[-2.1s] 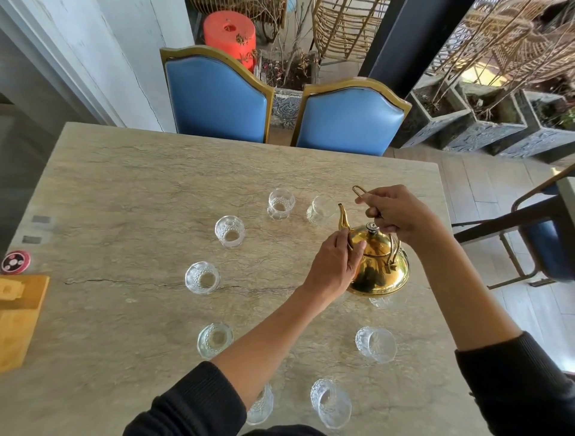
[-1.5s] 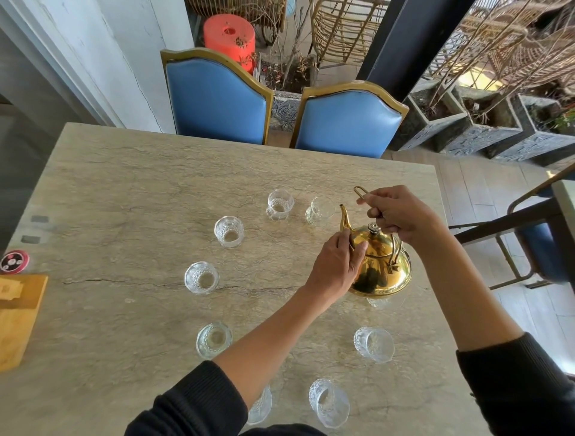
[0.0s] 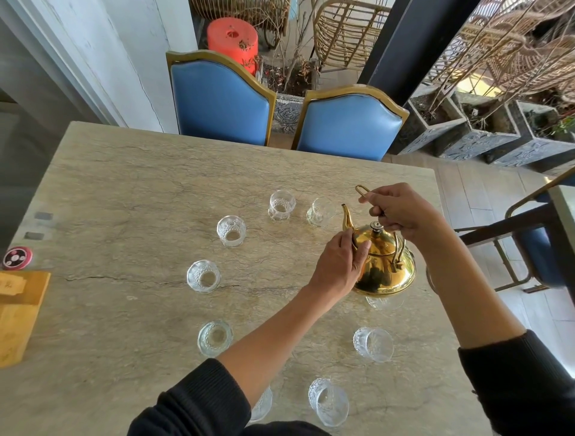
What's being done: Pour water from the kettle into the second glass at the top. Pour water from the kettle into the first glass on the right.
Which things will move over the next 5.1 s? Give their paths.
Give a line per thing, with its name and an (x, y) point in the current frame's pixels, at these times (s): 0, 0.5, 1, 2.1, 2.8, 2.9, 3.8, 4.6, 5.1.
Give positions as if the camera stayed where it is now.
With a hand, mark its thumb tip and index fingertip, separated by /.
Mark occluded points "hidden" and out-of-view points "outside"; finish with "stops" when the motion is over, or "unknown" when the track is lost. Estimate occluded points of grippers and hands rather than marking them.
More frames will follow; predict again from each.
gold metal kettle: (381, 260) (382, 260) (381, 260) (429, 317) (431, 316) (431, 316) (437, 323) (439, 324) (441, 325)
left hand: (367, 240)/(348, 231) (365, 242)/(347, 232) (364, 244)/(346, 231) (423, 323)/(391, 276) (426, 321)/(392, 280) (426, 321)/(391, 281) (429, 325)/(409, 285) (433, 326)/(409, 285) (434, 327)/(409, 286)
right hand: (367, 197)/(361, 204) (367, 198)/(361, 205) (366, 198)/(360, 205) (427, 255)/(416, 259) (423, 256)/(415, 260) (423, 256)/(413, 260) (428, 260)/(418, 264) stops

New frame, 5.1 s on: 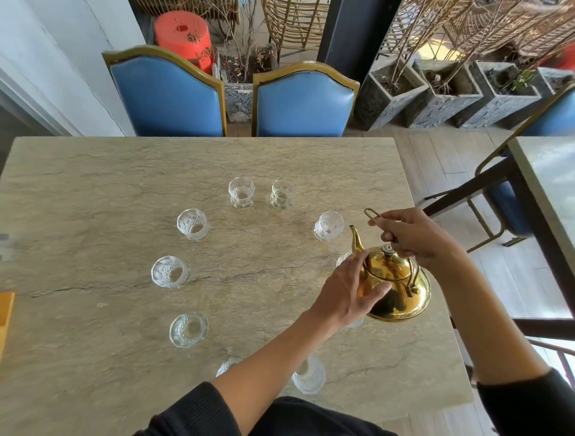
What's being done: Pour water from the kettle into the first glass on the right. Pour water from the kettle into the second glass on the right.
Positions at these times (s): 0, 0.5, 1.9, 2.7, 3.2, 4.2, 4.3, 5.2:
gold metal kettle: (394, 280) (394, 281) (395, 280) (407, 296) (431, 335) (439, 344) stops
left hand: (388, 284)/(365, 250) (388, 284)/(366, 250) (390, 284)/(367, 249) (404, 311)/(379, 261) (425, 351)/(401, 294) (433, 360)/(408, 302) (432, 360)/(407, 302) (428, 361)/(404, 302)
right hand: (377, 222)/(370, 228) (377, 222)/(370, 227) (377, 222)/(370, 227) (401, 241)/(391, 243) (416, 273)/(406, 275) (421, 279)/(412, 282) stops

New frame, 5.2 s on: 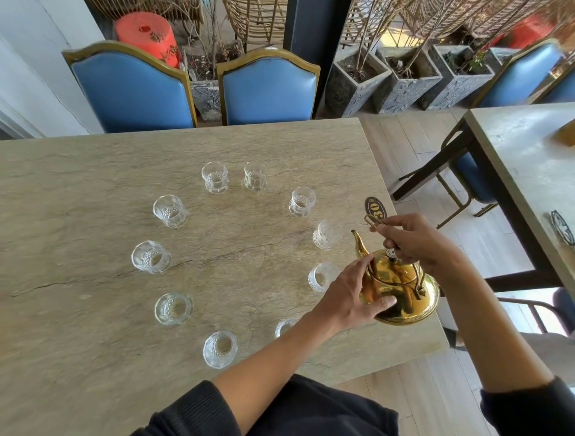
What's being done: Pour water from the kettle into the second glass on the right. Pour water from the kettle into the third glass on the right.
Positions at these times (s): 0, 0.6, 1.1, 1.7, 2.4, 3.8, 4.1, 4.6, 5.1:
gold metal kettle: (399, 284) (400, 285) (399, 285) (397, 284) (396, 286) (382, 320) (387, 341) (390, 341) (391, 346)
left hand: (393, 300)/(370, 255) (393, 301)/(371, 254) (393, 301)/(371, 254) (391, 300)/(369, 253) (392, 303)/(369, 255) (372, 337)/(355, 287) (375, 358)/(358, 306) (379, 357)/(361, 304) (379, 361)/(362, 307)
right hand: (377, 229)/(370, 233) (376, 228)/(370, 232) (376, 228)/(369, 232) (372, 227)/(367, 230) (372, 229)/(366, 231) (371, 269)/(361, 272) (369, 286)/(360, 289) (364, 283)/(357, 284) (365, 288)/(358, 290)

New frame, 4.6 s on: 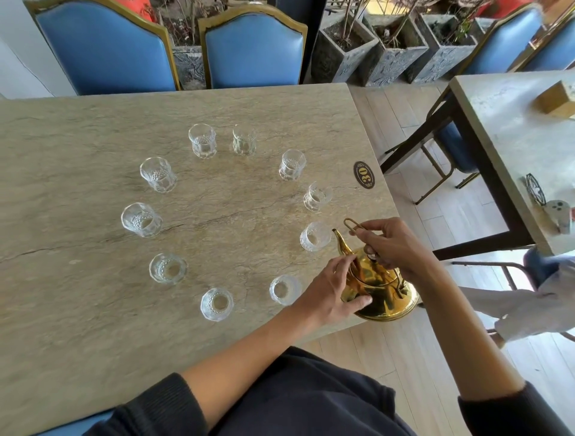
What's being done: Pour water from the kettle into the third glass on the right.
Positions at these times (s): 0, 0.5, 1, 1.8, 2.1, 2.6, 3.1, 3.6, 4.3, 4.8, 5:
gold metal kettle: (379, 282) (380, 286) (381, 290) (385, 289) (385, 290) (387, 291) (386, 293) (387, 294) (383, 291) stops
left hand: (369, 298)/(352, 254) (369, 302)/(353, 257) (370, 305)/(353, 259) (374, 305)/(356, 258) (374, 305)/(356, 258) (375, 307)/(358, 260) (375, 309)/(357, 261) (377, 311)/(357, 262) (373, 307)/(353, 259) stops
right hand: (355, 228)/(349, 231) (356, 234)/(350, 237) (357, 235)/(351, 237) (362, 235)/(355, 237) (361, 235)/(356, 238) (363, 237)/(357, 239) (361, 238)/(356, 238) (361, 241)/(355, 241) (357, 238)/(352, 240) stops

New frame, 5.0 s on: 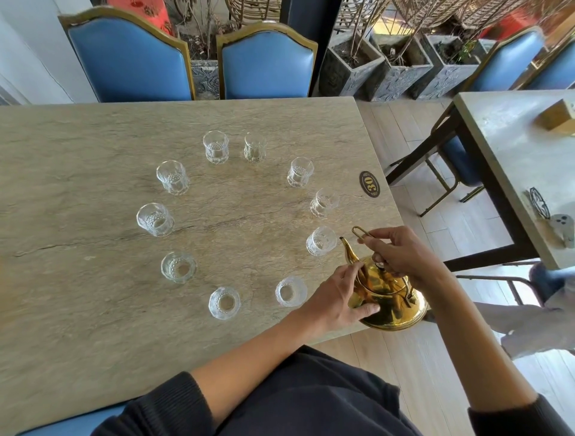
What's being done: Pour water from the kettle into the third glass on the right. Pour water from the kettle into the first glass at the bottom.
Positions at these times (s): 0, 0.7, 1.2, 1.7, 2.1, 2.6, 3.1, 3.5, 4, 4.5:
gold metal kettle: (386, 291) (356, 321) (354, 347) (368, 359) (370, 362) (373, 364) (376, 363) stops
left hand: (376, 306)/(358, 260) (342, 329)/(335, 282) (342, 352)/(325, 304) (356, 366)/(332, 318) (360, 369)/(335, 323) (362, 371)/(337, 325) (364, 369)/(339, 324) (368, 371)/(340, 324) (366, 367)/(340, 322) (366, 367)/(341, 321)
right hand: (364, 238)/(358, 240) (348, 273)/(338, 273) (329, 298)/(322, 296) (329, 308)/(324, 305) (329, 309)/(325, 308) stops

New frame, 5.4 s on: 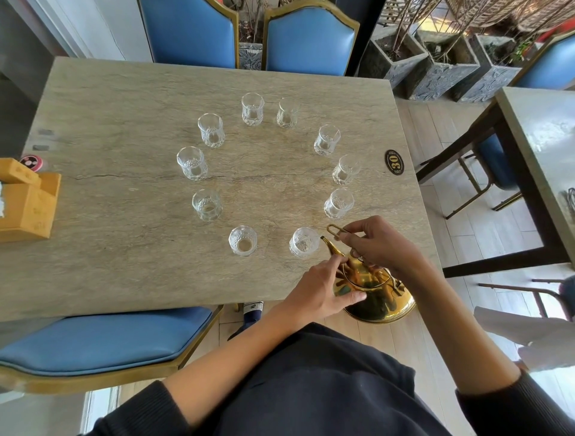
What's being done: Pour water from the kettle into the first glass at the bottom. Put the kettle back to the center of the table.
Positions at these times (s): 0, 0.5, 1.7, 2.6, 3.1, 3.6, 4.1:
gold metal kettle: (375, 287) (374, 287) (361, 282) (287, 199) (276, 180) (274, 179) (274, 171)
left hand: (365, 292)/(347, 257) (363, 293)/(346, 257) (350, 282)/(336, 251) (286, 223)/(273, 168) (272, 203)/(262, 156) (272, 204)/(262, 167) (271, 194)/(262, 160)
right hand: (340, 232)/(336, 236) (339, 232)/(335, 235) (338, 229)/(333, 233) (287, 149)/(280, 154) (275, 140)/(269, 141) (276, 156)/(272, 157) (276, 149)/(270, 150)

